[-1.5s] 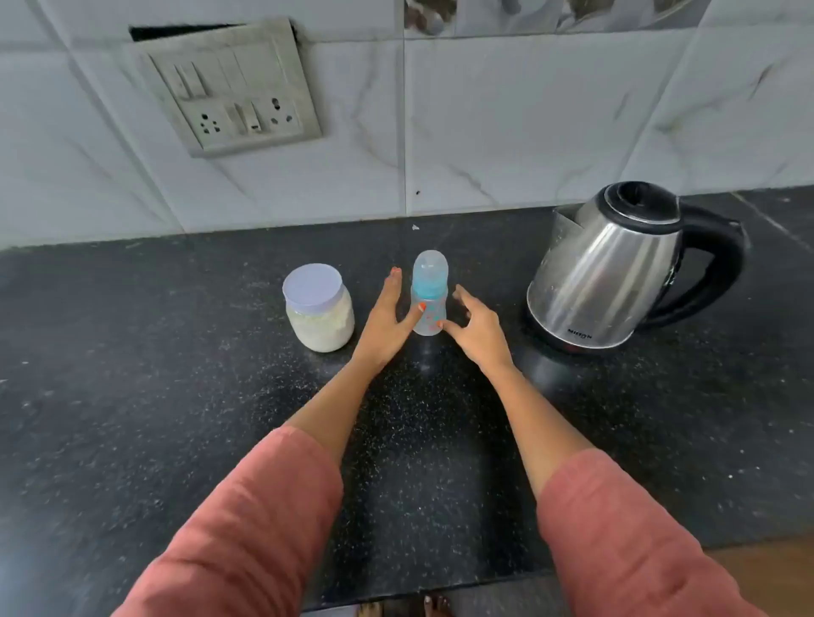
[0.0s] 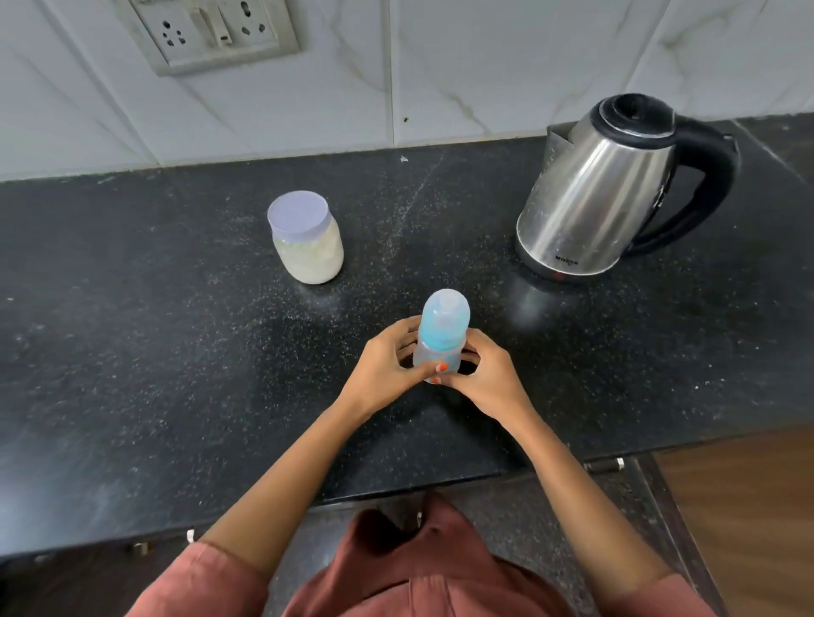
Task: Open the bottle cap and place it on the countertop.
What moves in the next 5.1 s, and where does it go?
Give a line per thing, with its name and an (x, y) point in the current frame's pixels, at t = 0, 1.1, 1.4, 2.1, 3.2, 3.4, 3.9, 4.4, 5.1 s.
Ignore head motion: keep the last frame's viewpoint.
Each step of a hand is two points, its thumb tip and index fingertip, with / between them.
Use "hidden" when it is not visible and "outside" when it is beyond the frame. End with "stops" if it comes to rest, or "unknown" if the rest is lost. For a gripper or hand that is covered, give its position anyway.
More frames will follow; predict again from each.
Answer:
blue bottle cap: (444, 319) (432, 333) (428, 339) (435, 344) (435, 337) (433, 343) (430, 346) (455, 317) (548, 350)
left hand: (444, 366)/(428, 317) (449, 378)/(440, 338) (449, 377)/(441, 342) (450, 381)/(439, 336) (449, 381)/(442, 337) (449, 382)/(438, 337) (448, 382)/(437, 340) (447, 384)/(438, 328) (447, 384)/(436, 333)
right hand: (428, 376)/(440, 331) (413, 347)/(430, 303) (432, 358)/(420, 322) (449, 353)/(412, 329) (429, 341)/(415, 309) (443, 355)/(405, 335) (444, 352)/(409, 338) (450, 332)/(429, 298) (539, 361)/(536, 324)

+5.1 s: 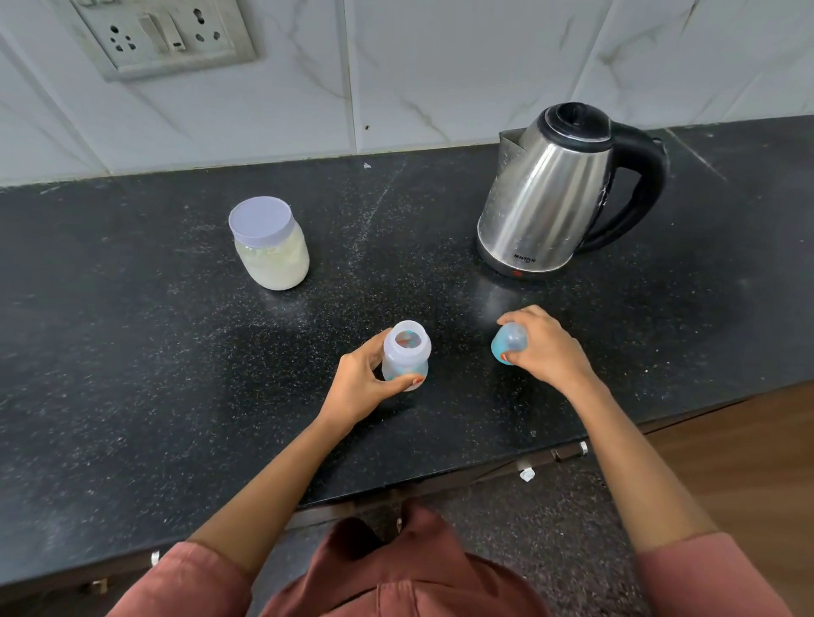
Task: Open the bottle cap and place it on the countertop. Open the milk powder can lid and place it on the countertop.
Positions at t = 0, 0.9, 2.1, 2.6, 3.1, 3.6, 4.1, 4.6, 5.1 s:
blue bottle cap: (510, 342) hidden hidden (478, 344) stops
milk powder jar: (273, 257) (273, 257) (262, 265) (251, 351) (258, 398) (251, 398) (243, 397) (246, 397) (252, 395)
lavender jar lid: (261, 220) (261, 220) (254, 225) (244, 307) (253, 358) (248, 357) (238, 357) stops
left hand: (416, 381)/(404, 332) (296, 308)/(272, 277) (267, 281)/(238, 219) (259, 369)/(225, 289) (267, 416)/(235, 337) (273, 411)/(246, 337) (279, 406)/(246, 334) (278, 407)/(248, 341) (280, 405)/(253, 338)
right hand: (504, 354)/(499, 319) (345, 266)/(341, 239) (270, 275)/(275, 211) (260, 362)/(265, 279) (260, 413)/(270, 324) (239, 392)/(263, 302) (218, 390)/(237, 315) (235, 393)/(222, 334) (217, 397)/(225, 314)

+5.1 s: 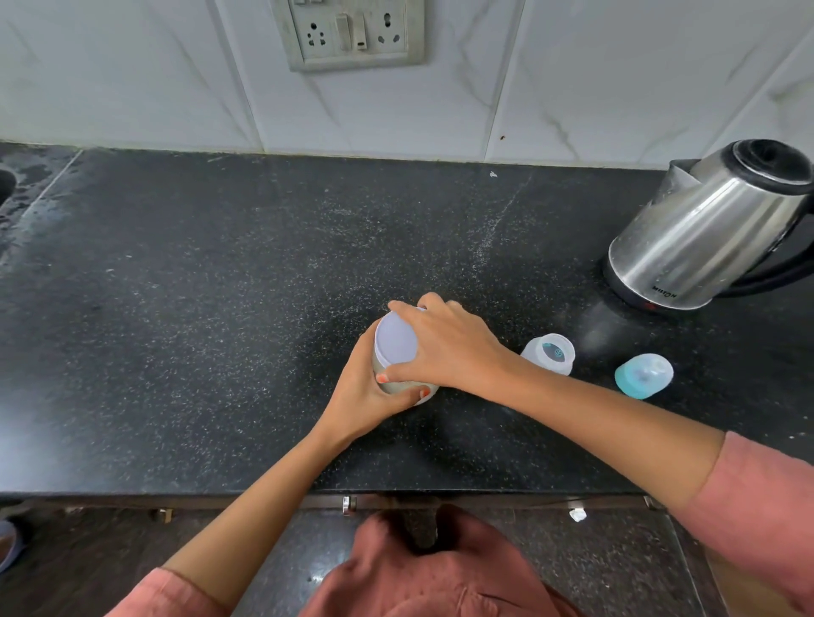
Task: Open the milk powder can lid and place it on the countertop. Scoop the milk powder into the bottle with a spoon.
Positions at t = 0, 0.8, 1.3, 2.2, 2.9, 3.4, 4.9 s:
milk powder jar: (402, 375) (404, 377) (410, 378) (401, 377) (411, 367) (412, 355) (406, 362)
lavender jar lid: (401, 338) (400, 347) (404, 341) (401, 354) (405, 331) (408, 278) (410, 287)
right hand: (378, 371)/(388, 296) (399, 378)/(367, 322) (376, 354)/(400, 295) (418, 386)/(359, 334) (425, 357)/(369, 308) (410, 304)/(389, 252) (407, 355)/(406, 338)

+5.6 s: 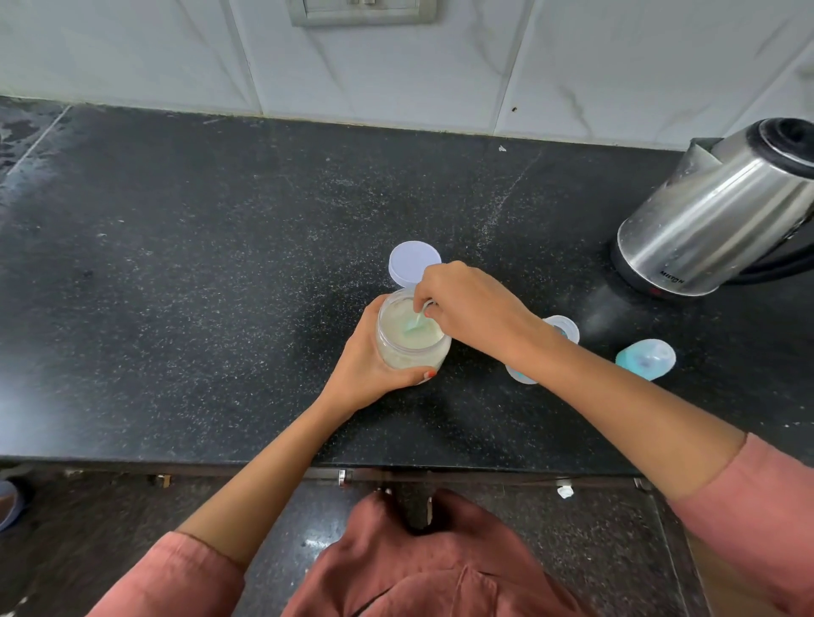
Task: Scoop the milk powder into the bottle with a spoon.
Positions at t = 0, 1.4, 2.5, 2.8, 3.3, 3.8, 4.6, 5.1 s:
light blue measuring spoon: (415, 321) hidden hidden hidden hidden (417, 333) (434, 318) (433, 303)
left hand: (434, 371)/(406, 294) (436, 371)/(407, 294) (437, 370)/(411, 294) (437, 371)/(408, 295) (438, 370)/(411, 294) (437, 372)/(411, 298) (439, 378)/(413, 297) (423, 360)/(381, 304)
right hand: (434, 298)/(412, 300) (421, 332)/(413, 333) (422, 336)/(417, 335) (408, 336)/(407, 335) (405, 336)/(405, 336) (417, 317)/(420, 320) (462, 303)/(462, 298) (464, 288)/(458, 283)

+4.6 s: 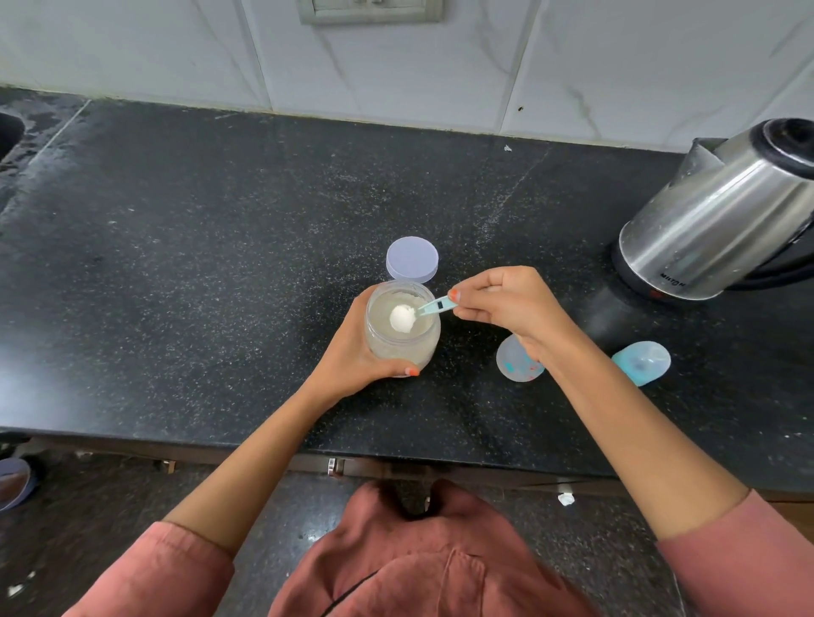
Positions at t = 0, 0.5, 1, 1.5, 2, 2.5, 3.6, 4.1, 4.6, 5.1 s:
clear baby bottle: (521, 357) (521, 357) (521, 357) (528, 344) (512, 372) (420, 386) (351, 316) (357, 311) stops
light blue measuring spoon: (422, 310) (431, 301) (449, 303) (451, 301) (447, 303) (433, 303) (404, 271) (404, 273) (405, 270) (408, 277)
left hand: (424, 370)/(402, 289) (408, 351)/(370, 295) (505, 384)/(493, 355) (556, 368)/(523, 317) (546, 393)/(521, 342) (460, 413)/(422, 345) (385, 332)/(362, 283) (391, 320)/(375, 278) (394, 318)/(377, 275) (405, 326)/(380, 283)
right hand: (451, 296)/(450, 292) (453, 282)/(448, 277) (458, 277)/(454, 272) (458, 275)/(448, 267) (455, 278)/(447, 271) (448, 279)/(447, 275) (440, 259)/(436, 255) (437, 274)/(436, 268) (438, 285)/(441, 280) (442, 293)/(444, 289)

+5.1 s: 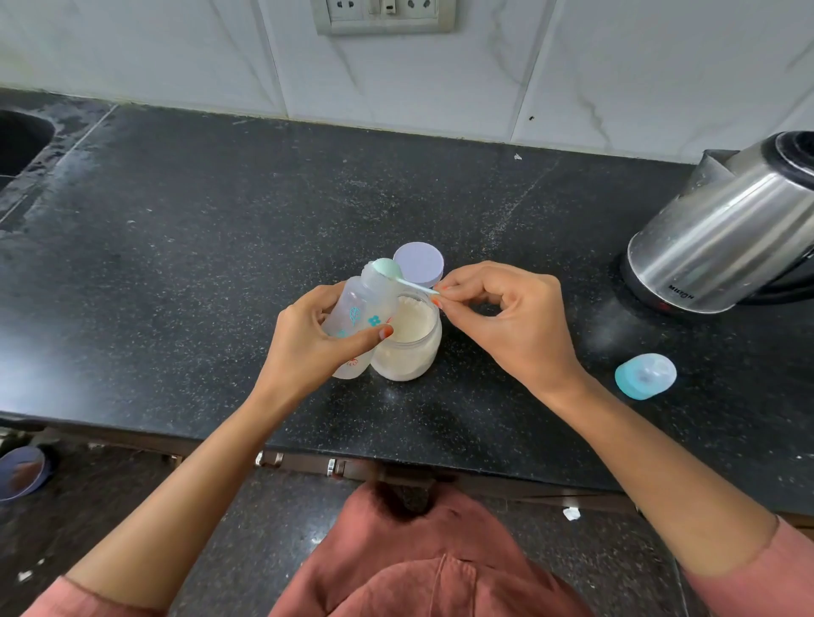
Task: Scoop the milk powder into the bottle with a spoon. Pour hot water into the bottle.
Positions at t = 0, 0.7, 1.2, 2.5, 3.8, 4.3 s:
clear baby bottle: (360, 315) (361, 315) (356, 312) (334, 308) (588, 308) (632, 263)
light blue measuring spoon: (403, 280) (407, 277) (423, 263) (399, 330) (390, 332) (390, 332)
left hand: (403, 329)/(380, 286) (392, 325)/(378, 282) (386, 325)/(370, 277) (364, 329)/(348, 276) (613, 333)/(599, 277) (645, 282)/(645, 235)
right hand: (440, 297)/(443, 293) (446, 299)/(448, 297) (465, 271)/(466, 270) (426, 310)/(418, 312) (667, 287)/(671, 274) outside

